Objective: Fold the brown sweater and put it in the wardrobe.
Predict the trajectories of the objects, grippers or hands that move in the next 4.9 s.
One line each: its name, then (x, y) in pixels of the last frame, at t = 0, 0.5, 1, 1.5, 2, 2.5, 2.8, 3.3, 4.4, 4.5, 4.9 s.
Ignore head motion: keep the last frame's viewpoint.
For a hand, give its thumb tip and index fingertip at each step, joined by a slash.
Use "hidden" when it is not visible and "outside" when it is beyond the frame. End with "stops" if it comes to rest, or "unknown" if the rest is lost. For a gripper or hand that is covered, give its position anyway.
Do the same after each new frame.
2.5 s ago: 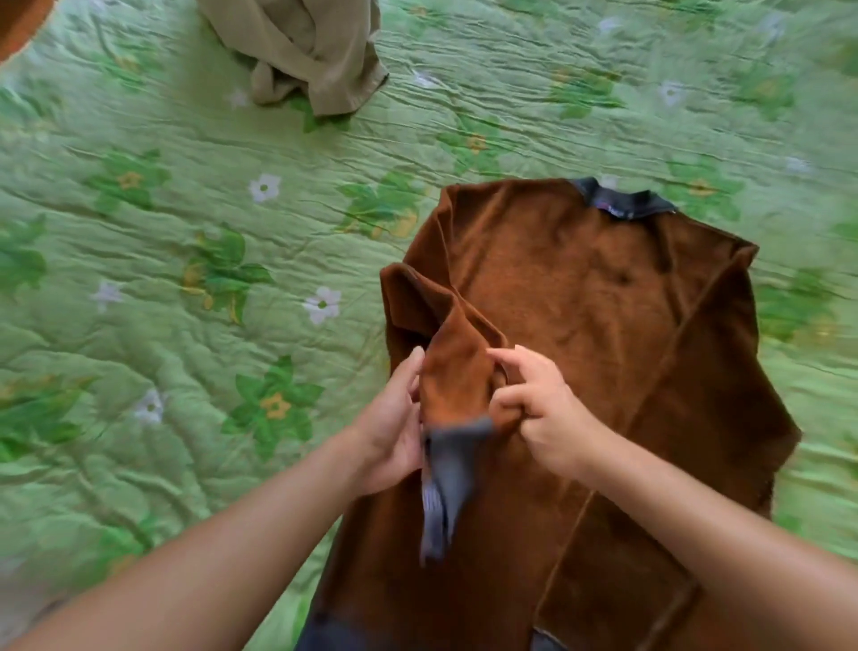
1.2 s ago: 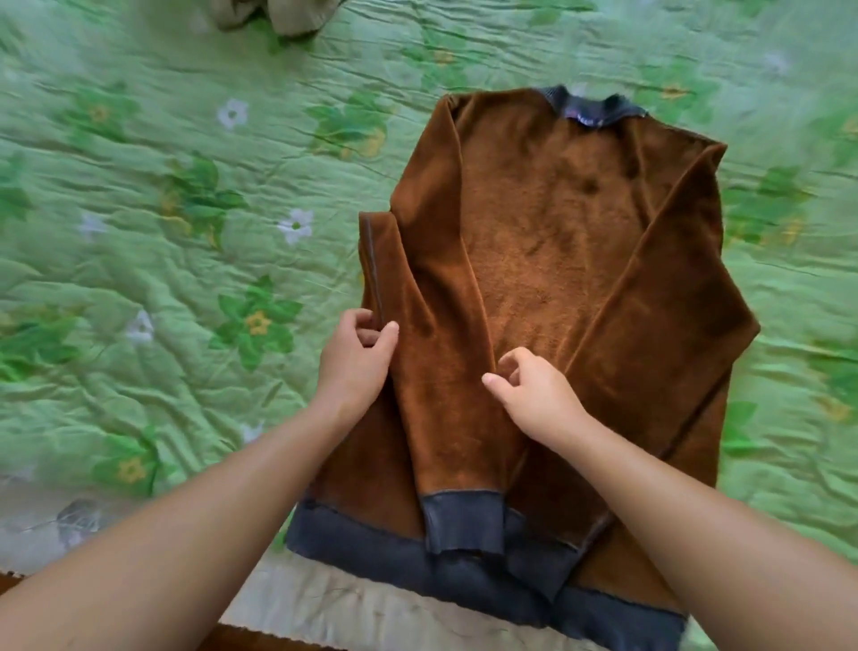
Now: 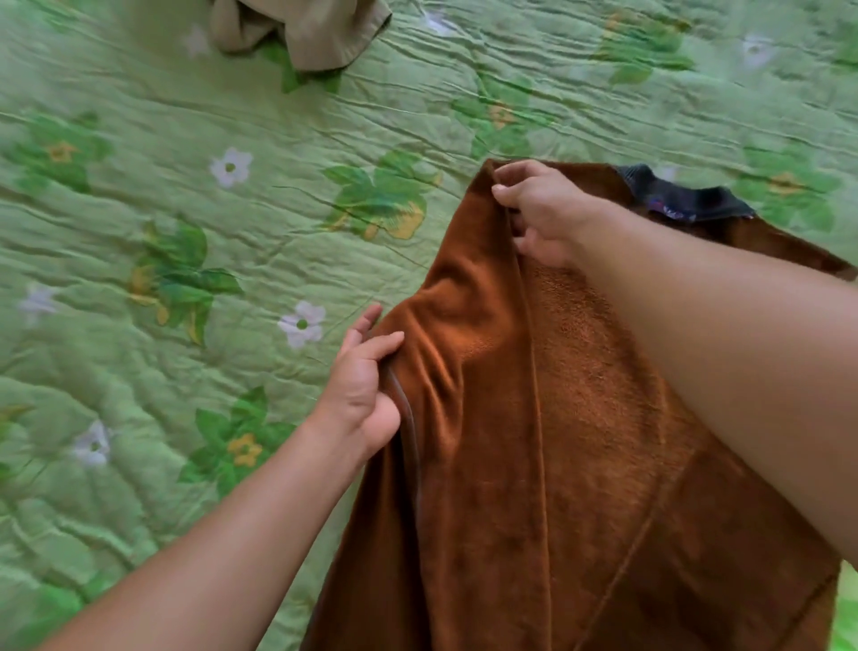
brown sweater with grey trim: (603, 450) (614, 463) (614, 501) (620, 496) (597, 476) (598, 486) (608, 490) (660, 521) (601, 550) (605, 560) (603, 565)
left hand: (408, 341)/(393, 306) (442, 454)/(373, 373) (458, 509)/(407, 445) outside/(486, 637) outside outside outside (485, 534)/(518, 526) outside outside/(511, 587) (487, 622)/(513, 591)
right hand: (493, 196)/(487, 178) (507, 448)/(512, 432) outside/(535, 643) outside outside outside outside (783, 639)/(780, 621) outside outside outside/(676, 647)

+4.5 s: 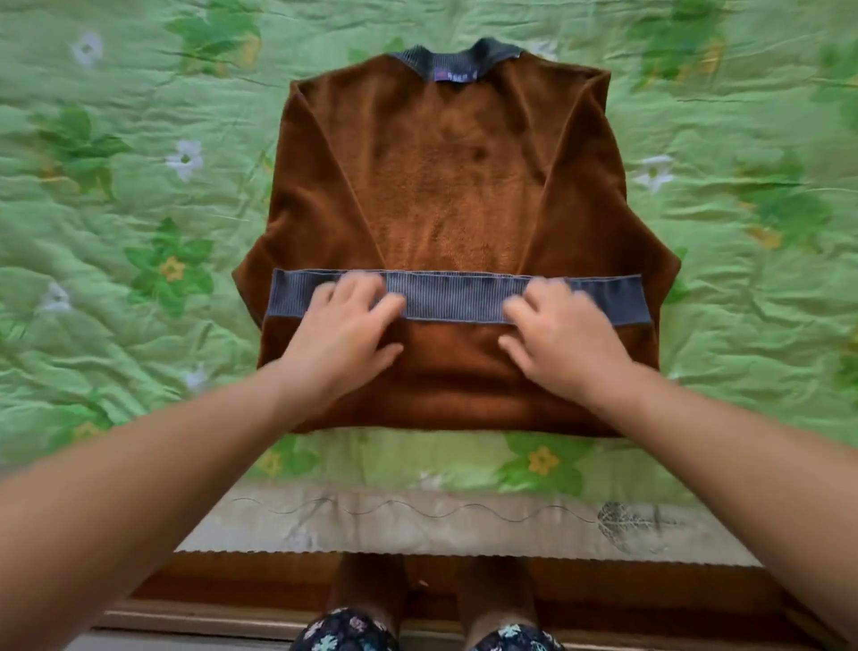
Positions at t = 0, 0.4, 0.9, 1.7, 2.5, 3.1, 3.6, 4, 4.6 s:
brown sweater with grey trim: (456, 255) (455, 259) (455, 262) (462, 236) (455, 189) (457, 197) (451, 188) (401, 200) (517, 162)
left hand: (401, 350)/(397, 303) (382, 330)/(397, 302) (404, 317)/(411, 294) (386, 169)/(390, 153) (398, 112)/(392, 55) (415, 251)/(412, 196) (307, 264)/(268, 214) (279, 268)/(268, 263) (572, 248)/(546, 225)
right hand: (498, 347)/(513, 314) (526, 334)/(526, 306) (526, 317)/(522, 302) (557, 165)/(567, 155) (494, 122)/(501, 74) (438, 254)/(443, 198) (403, 212)/(354, 158) (292, 149)/(278, 156) (543, 68)/(521, 75)

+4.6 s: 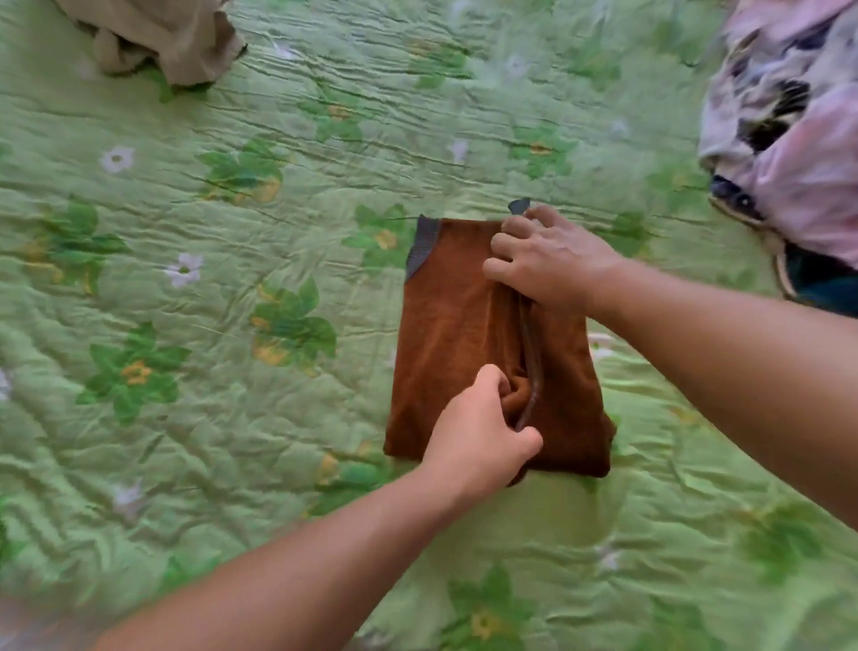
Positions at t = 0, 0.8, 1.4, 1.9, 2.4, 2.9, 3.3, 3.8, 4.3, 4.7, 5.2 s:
brown sweater with grey trim: (489, 342) (510, 355) (478, 376) (400, 379) (400, 373) (402, 376) (400, 380) (400, 383) (406, 389) (518, 445) hidden
left hand: (530, 431)/(509, 406) (477, 458)/(458, 486) (405, 378)/(381, 362) (335, 390)/(312, 323) (361, 395)/(357, 336) (341, 362)/(340, 309) (361, 408)/(363, 347) (311, 364)/(285, 297) (319, 363)/(335, 313) (408, 324)/(444, 230) unknown
right hand: (516, 272)/(498, 270) (546, 316)/(567, 294) (547, 369)/(570, 357) (432, 416)/(441, 416) (390, 399)/(413, 344) (448, 372)/(472, 331) (387, 403)/(411, 350) (481, 396)/(540, 378) (495, 390)/(514, 371) (731, 470)/(764, 350) unknown

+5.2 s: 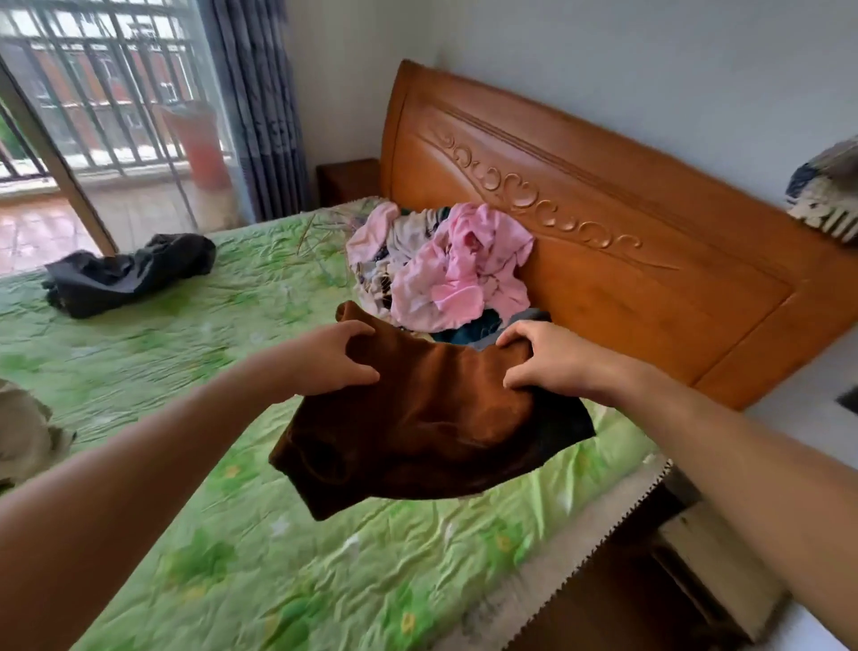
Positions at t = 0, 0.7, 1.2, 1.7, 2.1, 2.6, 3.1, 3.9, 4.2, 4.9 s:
brown sweater with grey trim: (432, 413) (832, 412) outside hidden hidden hidden hidden hidden hidden hidden
left hand: (381, 370)/(377, 326) (810, 344)/(820, 310) outside unknown
right hand: (501, 384)/(492, 347) outside outside unknown

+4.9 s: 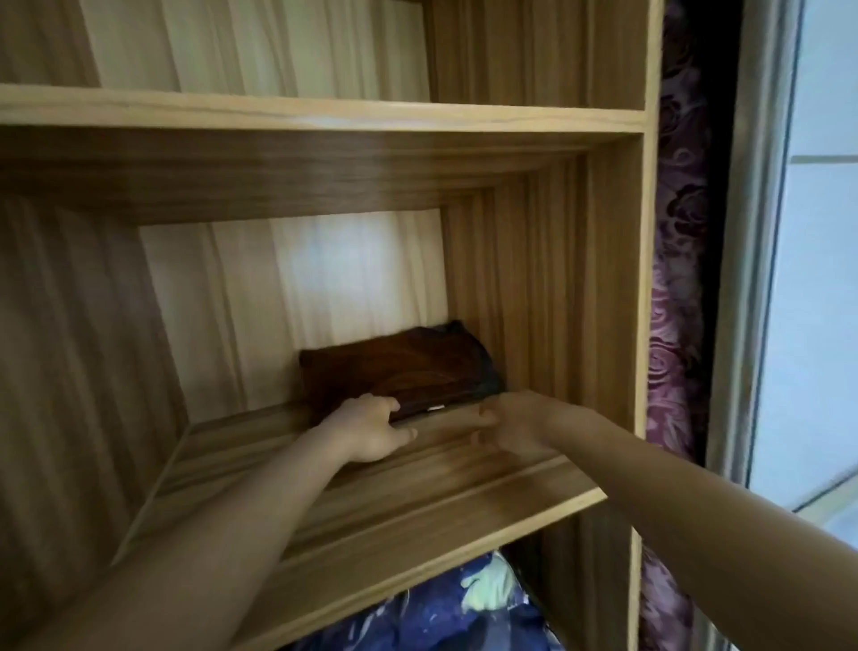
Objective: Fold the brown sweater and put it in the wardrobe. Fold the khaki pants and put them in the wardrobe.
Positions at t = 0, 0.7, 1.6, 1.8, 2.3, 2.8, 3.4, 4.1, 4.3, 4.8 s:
left hand: (421, 429)/(402, 407) outside outside outside outside outside outside outside unknown
right hand: (469, 434)/(477, 408) outside outside outside outside outside outside unknown

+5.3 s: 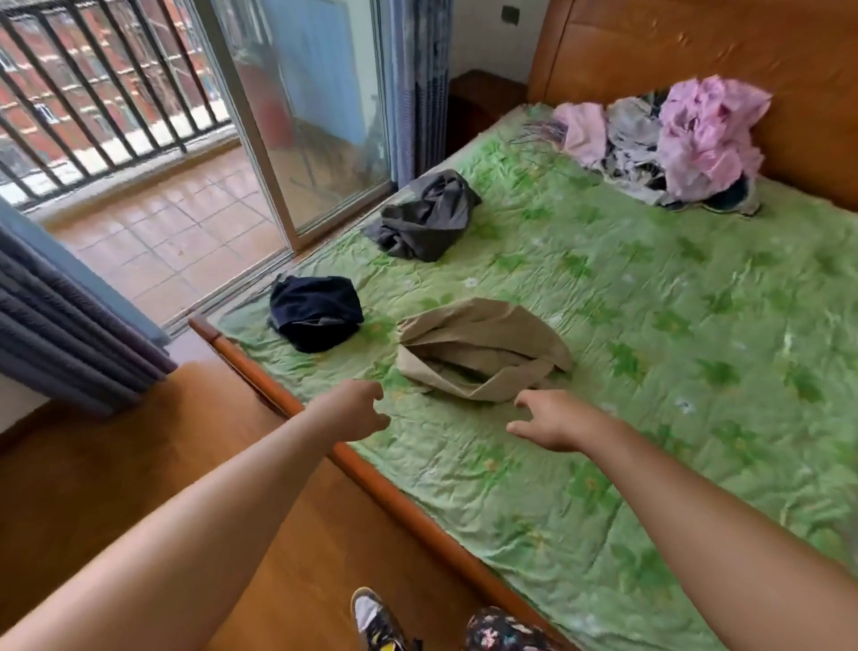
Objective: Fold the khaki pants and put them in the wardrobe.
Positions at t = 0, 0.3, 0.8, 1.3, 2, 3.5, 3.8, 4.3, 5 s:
khaki pants: (480, 349) (480, 349) (480, 349) (480, 349) (471, 374) (459, 399) (466, 386) (511, 307) (594, 140)
left hand: (390, 415)/(380, 392) (415, 380)/(411, 361) (423, 333)/(427, 316) (428, 324)/(436, 308) (450, 382)/(447, 371) (496, 343)/(520, 347) (495, 320)/(500, 319) (486, 194)/(489, 188) outside
right hand: (505, 423)/(517, 401) (526, 403)/(542, 388) (501, 352)/(510, 348) (487, 326)/(471, 301) (473, 414)/(478, 412) (480, 404)/(490, 408) (498, 395)/(505, 400) (579, 302)/(583, 305) outside

